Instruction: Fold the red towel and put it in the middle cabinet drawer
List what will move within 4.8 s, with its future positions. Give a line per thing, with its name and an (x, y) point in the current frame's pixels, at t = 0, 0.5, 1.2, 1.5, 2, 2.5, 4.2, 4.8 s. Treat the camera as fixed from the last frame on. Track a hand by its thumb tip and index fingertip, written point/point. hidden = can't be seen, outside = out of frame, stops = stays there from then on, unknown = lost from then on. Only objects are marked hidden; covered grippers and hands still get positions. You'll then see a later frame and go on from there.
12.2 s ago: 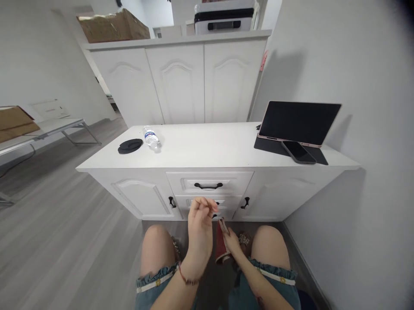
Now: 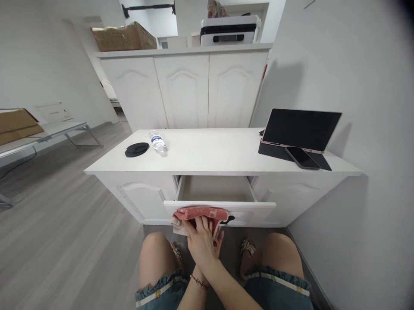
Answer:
red towel: (199, 218) (185, 223) (205, 230) (219, 229) (243, 229) (256, 223) (248, 232) (219, 259)
white drawer with black handle: hidden (218, 214) (218, 214) (218, 214) (217, 213) (217, 214) (216, 208) (215, 199)
right hand: (192, 234)/(185, 218) (177, 238)/(170, 229) (207, 241)/(195, 230) (217, 241)/(207, 233) (239, 242)/(231, 232) (247, 233)/(248, 222) (254, 228)/(252, 221) (224, 250)/(222, 246)

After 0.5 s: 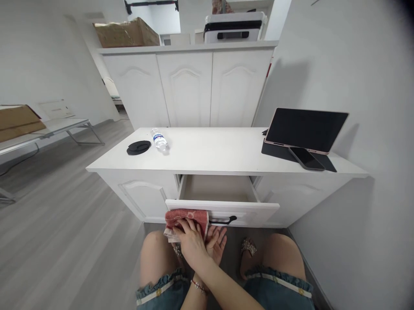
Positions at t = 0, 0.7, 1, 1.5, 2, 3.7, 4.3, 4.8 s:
red towel: (186, 222) (207, 229) (220, 229) (244, 230) (258, 223) (250, 232) (220, 258) (217, 257)
white drawer with black handle: (221, 215) (221, 215) (221, 215) (219, 213) (219, 213) (218, 208) (217, 199) (215, 188)
left hand: (218, 234)/(215, 227) (200, 243)/(197, 244) (199, 235)/(198, 234) (211, 221)/(210, 223) (212, 220)/(210, 224) (213, 213)/(210, 217) (214, 203)/(209, 208) (212, 191)/(209, 196)
right hand: (179, 237)/(171, 228) (208, 241)/(196, 229) (219, 241)/(209, 233) (240, 242)/(233, 232) (249, 233)/(250, 222) (256, 228)/(254, 222) (225, 249)/(223, 246) (220, 248)/(217, 244)

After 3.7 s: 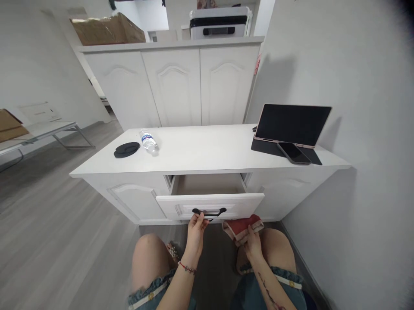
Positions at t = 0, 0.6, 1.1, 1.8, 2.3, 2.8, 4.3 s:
red towel: (243, 229) (214, 257) (211, 256) (214, 252) (221, 255) (229, 263) (226, 261)
white drawer with black handle: (210, 208) (209, 198) (207, 187) stops
left hand: (203, 213)/(201, 217) (205, 203)/(200, 208) (203, 191)/(201, 196) (199, 220)/(198, 224) unknown
right hand: (248, 225)/(246, 218) (219, 248)/(217, 244) (214, 247)/(211, 242) (216, 242)/(216, 240) (225, 246)/(224, 245) (236, 255)/(234, 251) (229, 252)/(228, 250)

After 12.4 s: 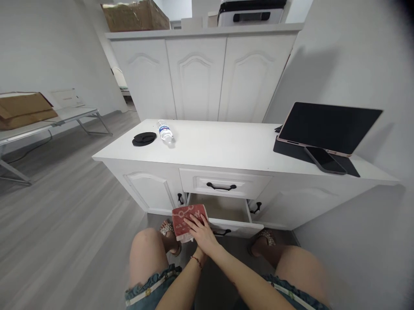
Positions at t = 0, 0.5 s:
red towel: (189, 220) (207, 218)
left hand: (210, 219)/(209, 215) (221, 225)/(219, 217)
right hand: (190, 235)/(188, 235) (209, 235)/(206, 231)

